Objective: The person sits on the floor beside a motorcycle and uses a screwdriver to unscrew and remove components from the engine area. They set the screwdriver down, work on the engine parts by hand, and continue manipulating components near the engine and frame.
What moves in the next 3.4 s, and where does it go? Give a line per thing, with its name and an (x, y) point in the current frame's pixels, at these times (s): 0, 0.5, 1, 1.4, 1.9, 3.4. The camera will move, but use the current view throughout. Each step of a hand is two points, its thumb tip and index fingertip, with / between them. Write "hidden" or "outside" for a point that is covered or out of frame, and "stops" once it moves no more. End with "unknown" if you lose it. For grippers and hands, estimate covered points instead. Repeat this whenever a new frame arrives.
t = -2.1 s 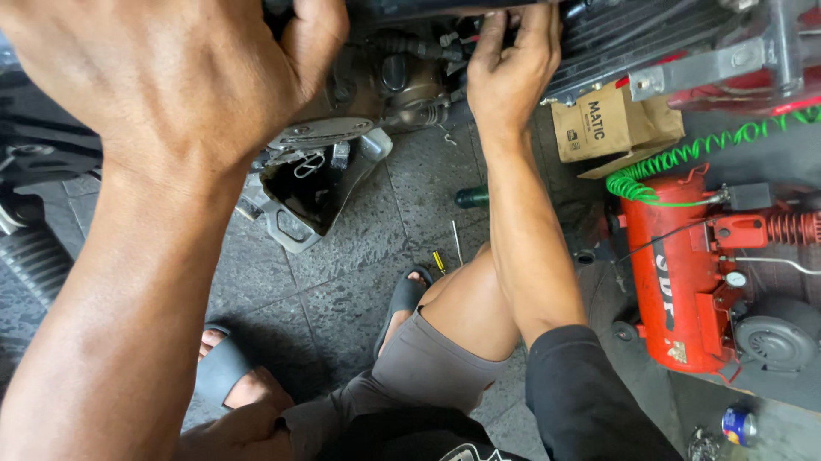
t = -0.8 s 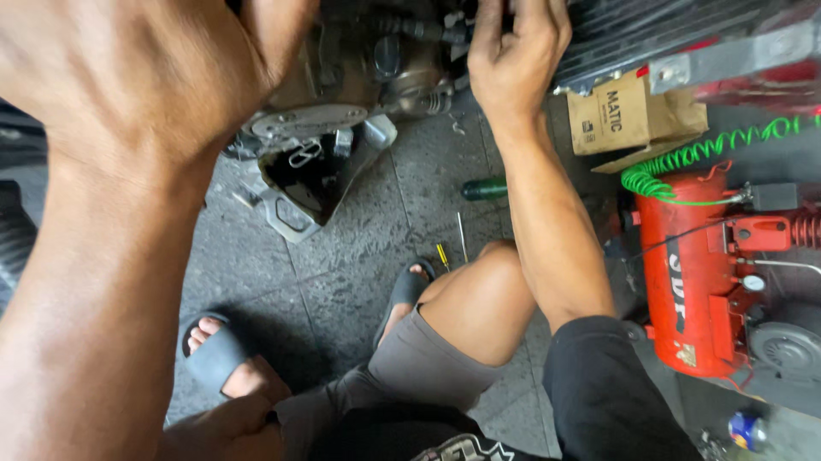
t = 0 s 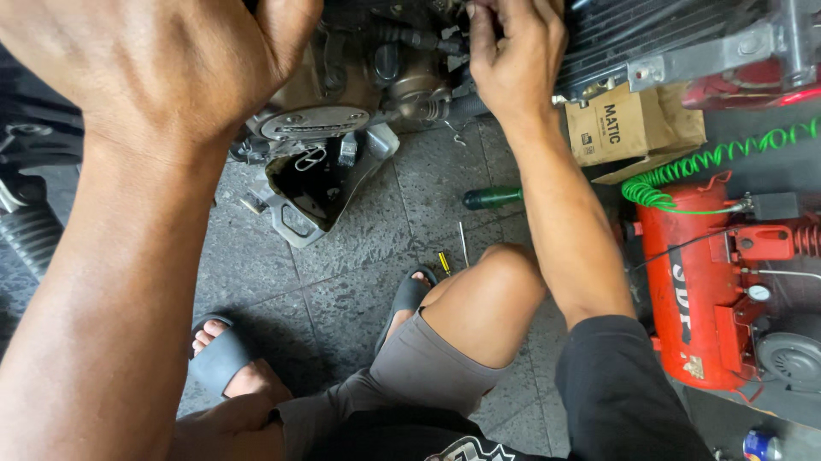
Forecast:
left hand: outside/(194, 10) outside/(207, 7) (243, 9)/(229, 36) outside/(222, 22) outside (259, 15)/(201, 1)
right hand: (479, 10)/(482, 8) (581, 1)/(593, 2) (554, 9)/(553, 22) (542, 6)/(548, 19) (543, 5)/(556, 13) (505, 24)/(525, 11)

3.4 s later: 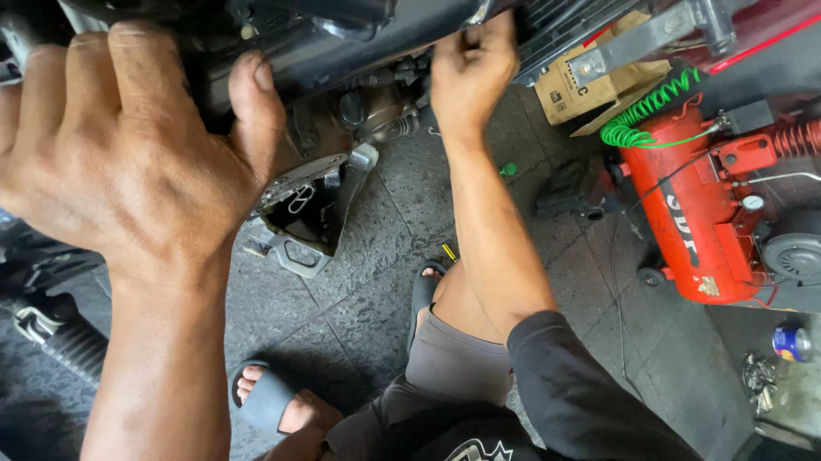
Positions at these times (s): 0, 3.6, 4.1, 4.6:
left hand: (226, 106)/(170, 106) (178, 102)/(161, 87) (193, 101)/(170, 82) (208, 99)/(182, 79)

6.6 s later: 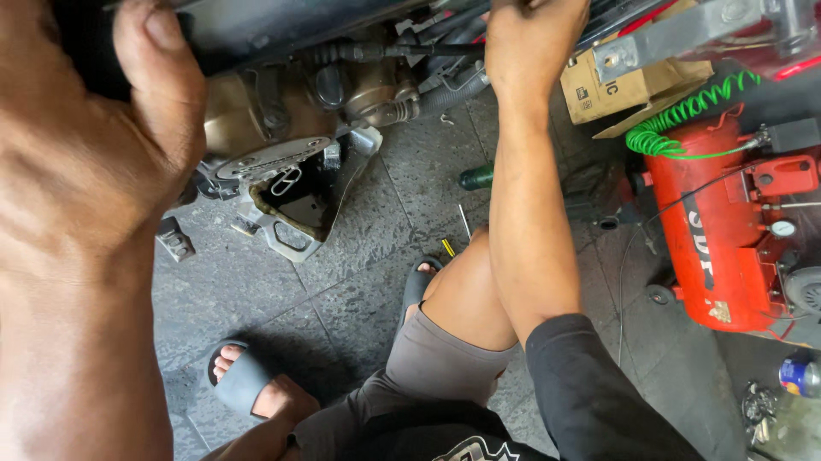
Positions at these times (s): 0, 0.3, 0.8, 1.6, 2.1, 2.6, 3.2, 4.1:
left hand: (121, 72)/(90, 22) (116, 72)/(78, 17) (118, 71)/(71, 15) (110, 70)/(82, 21) (105, 67)/(77, 17) (102, 67)/(74, 18) (95, 62)/(68, 18) (107, 45)/(83, 31)

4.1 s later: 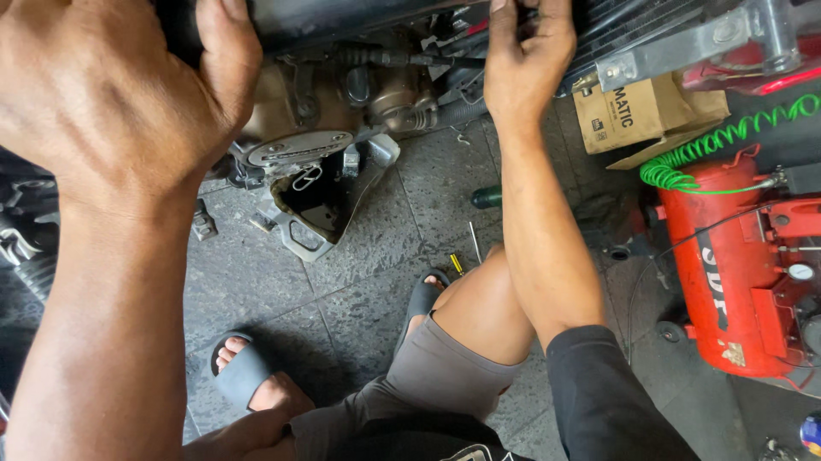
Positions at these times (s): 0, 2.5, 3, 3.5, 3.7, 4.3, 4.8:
flat gray metal bracket: hidden (544, 19) (546, 16) (544, 23) (542, 17) (503, 28) (528, 15)
left hand: (178, 36)/(160, 24) (202, 18)/(169, 34) (201, 16)/(168, 33) (191, 17)/(165, 30) (206, 28)/(168, 56) (192, 15)/(173, 56) (203, 25)/(166, 40)
right hand: outside (526, 2)/(540, 17) (539, 3)/(548, 20) (535, 10)/(541, 18) (531, 4)/(538, 17) (486, 21)/(498, 31) (516, 5)/(526, 11)

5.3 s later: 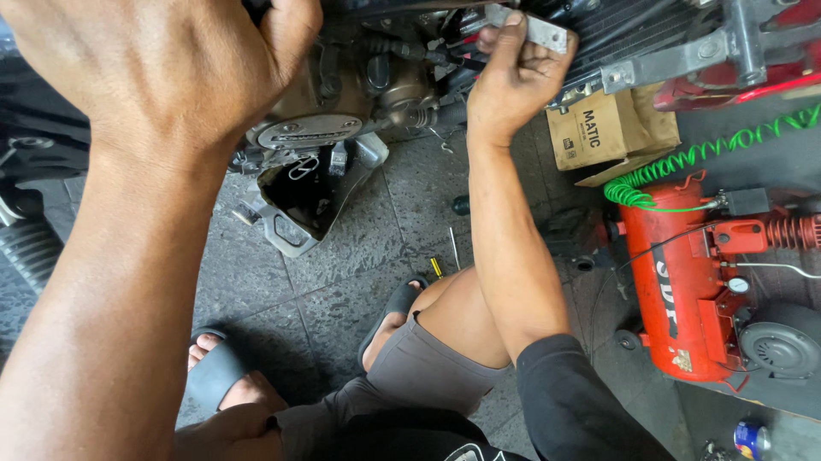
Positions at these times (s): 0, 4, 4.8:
left hand: outside/(200, 3) (177, 5)/(181, 26) (190, 4)/(192, 28)
right hand: (517, 20)/(528, 20) (461, 17)/(465, 16) (465, 16)/(472, 12)

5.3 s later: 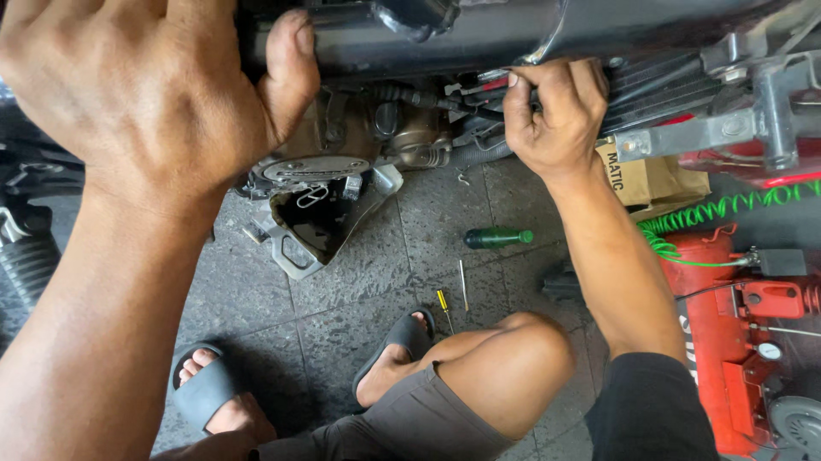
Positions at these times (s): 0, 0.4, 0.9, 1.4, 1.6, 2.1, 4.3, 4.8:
left hand: (236, 61)/(208, 42) (245, 75)/(222, 55) (250, 90)/(231, 68) (244, 84)/(229, 58) (239, 71)/(223, 43) (227, 61)/(215, 33) unknown
right hand: (522, 73)/(519, 60) (505, 72)/(482, 70) (504, 88)/(469, 78) (492, 105)/(483, 88) (506, 73)/(490, 62) (491, 98)/(476, 85) (519, 89)/(512, 41) (516, 86)/(501, 54)

